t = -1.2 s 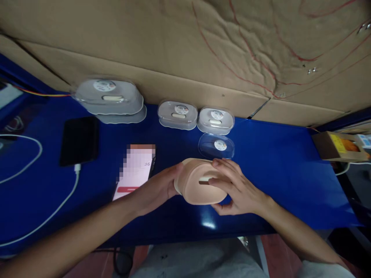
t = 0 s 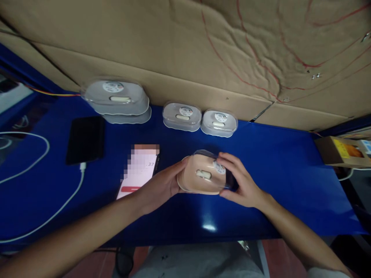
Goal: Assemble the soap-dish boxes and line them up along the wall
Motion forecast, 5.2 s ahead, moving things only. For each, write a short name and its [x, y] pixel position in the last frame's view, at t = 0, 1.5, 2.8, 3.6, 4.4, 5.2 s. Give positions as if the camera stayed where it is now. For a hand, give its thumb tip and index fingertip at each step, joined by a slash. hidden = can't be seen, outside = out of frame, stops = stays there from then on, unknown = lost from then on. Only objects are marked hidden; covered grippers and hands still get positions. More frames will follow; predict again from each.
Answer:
peach slotted soap tray: [201, 175] [200, 175] [255, 134] [234, 131] [230, 131] [230, 131]
clear lid with sticker: [212, 169] [205, 176] [257, 132] [235, 128] [231, 128] [231, 128]
cream soap-dish base: [202, 175] [202, 174] [255, 136] [234, 133] [229, 132] [229, 132]
grey slotted soap tray: [182, 117] [182, 117] [182, 117] [203, 169] [204, 177] [203, 182]
clear lid with sticker: [182, 114] [182, 114] [182, 114] [204, 166] [205, 175] [213, 152]
cream soap-dish base: [183, 118] [183, 118] [183, 118] [200, 170] [202, 177] [202, 182]
left hand: [190, 158]/[202, 161] [201, 185]/[206, 159] [191, 156]/[193, 140] [193, 178]/[206, 157] [192, 194]/[199, 157] [195, 204]/[197, 157]
right hand: [218, 195]/[217, 161] [213, 194]/[211, 176] [262, 148]/[263, 130] [239, 149]/[243, 130] [217, 199]/[212, 172] [216, 210]/[208, 183]

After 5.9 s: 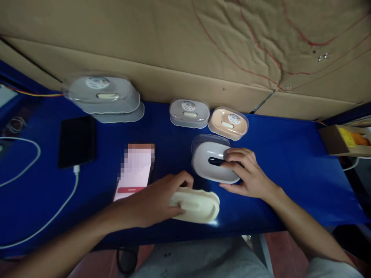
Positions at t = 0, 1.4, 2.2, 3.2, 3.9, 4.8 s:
grey slotted soap tray: [215, 163] [199, 182] [190, 175] [195, 173] [196, 175] [259, 153]
clear lid with sticker: [210, 141] [210, 141] [221, 152] [200, 175] [201, 175] [260, 150]
cream soap-dish base: [194, 205] [198, 179] [191, 174] [196, 171] [198, 174] [258, 153]
left hand: [182, 212]/[189, 192] [189, 186]/[201, 166] [176, 155]/[186, 159] [180, 155]/[193, 160] [180, 158]/[195, 159] [187, 169]/[195, 158]
right hand: [221, 185]/[219, 167] [212, 197]/[206, 182] [221, 170]/[225, 145] [208, 201]/[203, 172] [209, 198]/[205, 173] [265, 165]/[264, 147]

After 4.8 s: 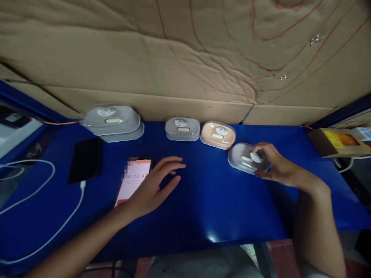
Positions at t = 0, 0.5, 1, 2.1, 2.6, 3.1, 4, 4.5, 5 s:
grey slotted soap tray: [248, 159] [245, 142] [226, 134] [220, 132] stops
clear lid with sticker: [249, 157] [246, 140] [226, 131] [221, 129] stops
cream soap-dish base: [247, 160] [245, 143] [226, 135] [220, 133] stops
grey slotted soap tray: [183, 130] [178, 131] [196, 175] [193, 190] [194, 189] [196, 189] [202, 176] [202, 183] [198, 184]
clear lid with sticker: [183, 127] [178, 128] [196, 173] [211, 158] [207, 154] stops
cream soap-dish base: [183, 130] [179, 132] [196, 175] [193, 188] [194, 187] [194, 188] [173, 203] [167, 158] [187, 183]
left hand: [179, 178]/[187, 168] [178, 147]/[180, 135] [183, 186]/[194, 180] [186, 207]/[189, 160] [192, 209]/[194, 168] [192, 210]/[194, 167] [164, 207]/[183, 171] [156, 152]/[161, 145] [176, 167]/[189, 169]
right hand: [256, 171]/[253, 153] [249, 153]/[247, 138] [231, 147]/[231, 134] [217, 178]/[213, 157] [204, 217]/[195, 190] [203, 211]/[195, 189] [209, 197]/[204, 180] [208, 201]/[208, 188] [205, 206]/[202, 184]

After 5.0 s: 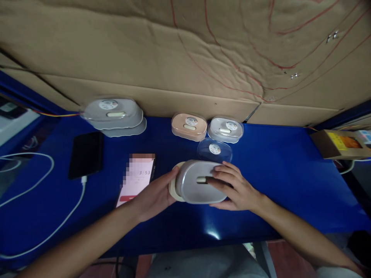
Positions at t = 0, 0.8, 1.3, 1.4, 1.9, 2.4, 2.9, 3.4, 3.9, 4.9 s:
peach slotted soap tray: [189, 127] [189, 127] [189, 127] [189, 127] [189, 127] [189, 127] [189, 127] [189, 127] [189, 127] [205, 179]
clear lid with sticker: [190, 124] [190, 124] [190, 124] [190, 124] [190, 124] [190, 124] [190, 124] [190, 124] [190, 124] [206, 176]
cream soap-dish base: [189, 127] [189, 127] [189, 127] [189, 127] [189, 127] [189, 127] [189, 127] [189, 127] [189, 127] [204, 182]
grey slotted soap tray: [203, 182] [198, 185] [193, 181] [194, 181] [197, 184] [196, 186] [197, 181] [197, 178] [231, 158] [229, 133]
clear lid with sticker: [214, 151] [214, 151] [219, 156] [220, 156] [202, 185] [200, 190] [201, 182] [198, 176] [232, 156] [230, 130]
cream soap-dish base: [191, 181] [196, 183] [193, 180] [194, 181] [198, 182] [198, 184] [198, 180] [198, 178] [231, 159] [227, 134]
left hand: [181, 164]/[194, 166] [190, 186]/[195, 177] [185, 167]/[192, 168] [186, 167]/[193, 169] [185, 174]/[196, 173] [179, 176]/[195, 175] [182, 167]/[197, 171] [187, 170]/[194, 170] [188, 171]/[189, 159] [194, 191]/[207, 182]
right hand: [210, 204]/[207, 182] [207, 203]/[199, 181] [217, 169]/[220, 154] [219, 171]/[221, 153] [206, 207]/[201, 184] [207, 215]/[201, 191] [206, 205]/[201, 179] [208, 201]/[203, 172] [241, 172]/[235, 156] [237, 149]/[232, 132]

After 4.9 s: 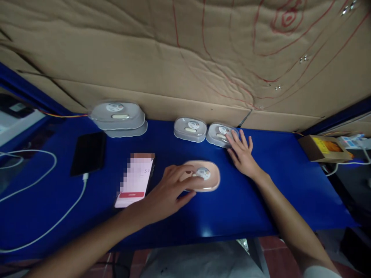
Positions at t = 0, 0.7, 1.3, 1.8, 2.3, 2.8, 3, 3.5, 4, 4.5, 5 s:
peach slotted soap tray: [201, 176] [198, 191] [199, 184] [206, 177] [201, 184] [184, 199] [189, 195] [196, 173] [194, 174] [186, 174] [191, 172]
clear lid with sticker: [201, 174] [212, 156] [211, 153] [211, 153] [211, 153] [211, 153] [211, 153] [211, 153] [211, 153] [205, 153] [213, 158]
cream soap-dish base: [199, 178] [197, 190] [195, 199] [184, 214] [181, 157] [185, 159] [188, 162] [194, 171] [194, 172] [186, 172] [191, 172]
left hand: [191, 188]/[202, 180] [188, 212]/[195, 165] [197, 207]/[194, 162] [171, 215]/[181, 198] [172, 158]/[173, 154] [167, 149]/[180, 147] [173, 154]/[187, 156] [181, 174]/[194, 164] [182, 169]/[190, 166] [172, 158]/[182, 159] [177, 162]/[185, 160]
right hand: [230, 151]/[226, 135] [215, 174]/[212, 154] [204, 209]/[197, 186] [209, 199]/[208, 183] [204, 203]/[200, 189] [198, 210]/[191, 209] [204, 208]/[197, 206] [207, 187]/[198, 185] [207, 188]/[195, 187] [211, 173]/[212, 155] [216, 178]/[217, 156]

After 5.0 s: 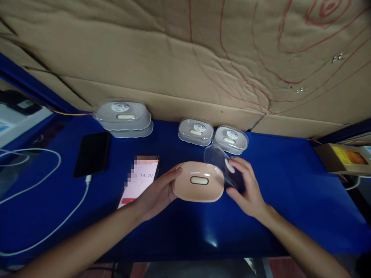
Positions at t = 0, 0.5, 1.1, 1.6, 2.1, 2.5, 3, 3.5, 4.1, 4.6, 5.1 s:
peach slotted soap tray: [198, 181] [202, 185] [201, 186] [201, 186] [176, 153] [199, 178] [250, 173] [251, 149] [212, 134] stops
clear lid with sticker: [224, 167] [204, 186] [203, 185] [202, 184] [177, 151] [201, 176] [251, 171] [253, 147] [213, 131] stops
cream soap-dish base: [199, 181] [201, 184] [201, 186] [201, 185] [175, 153] [198, 178] [249, 175] [250, 151] [212, 135] stops
grey slotted soap tray: [195, 132] [195, 132] [195, 132] [195, 132] [195, 132] [195, 132] [195, 132] [189, 158] [202, 180] [202, 190] [203, 195]
clear lid with sticker: [196, 129] [196, 129] [196, 129] [196, 129] [196, 129] [196, 129] [196, 129] [190, 155] [203, 177] [211, 175] [212, 161]
cream soap-dish base: [195, 133] [195, 133] [195, 133] [195, 133] [195, 133] [195, 133] [195, 133] [189, 160] [200, 180] [201, 189] [202, 194]
left hand: [184, 168]/[192, 167] [188, 178]/[201, 170] [191, 173]/[200, 173] [190, 172]/[196, 168] [166, 148]/[161, 139] [186, 167]/[186, 156] [193, 159]/[198, 141] [182, 172]/[190, 162] [192, 197]/[202, 169] [190, 214]/[196, 167] [194, 219]/[201, 175]
right hand: [225, 189]/[228, 164] [211, 214]/[210, 183] [210, 213]/[206, 186] [210, 212]/[207, 183] [216, 185]/[210, 168] [211, 197]/[211, 173] [257, 188]/[257, 166] [257, 161]/[257, 144] [217, 181]/[214, 156] [225, 188]/[219, 169] [216, 218]/[208, 192]

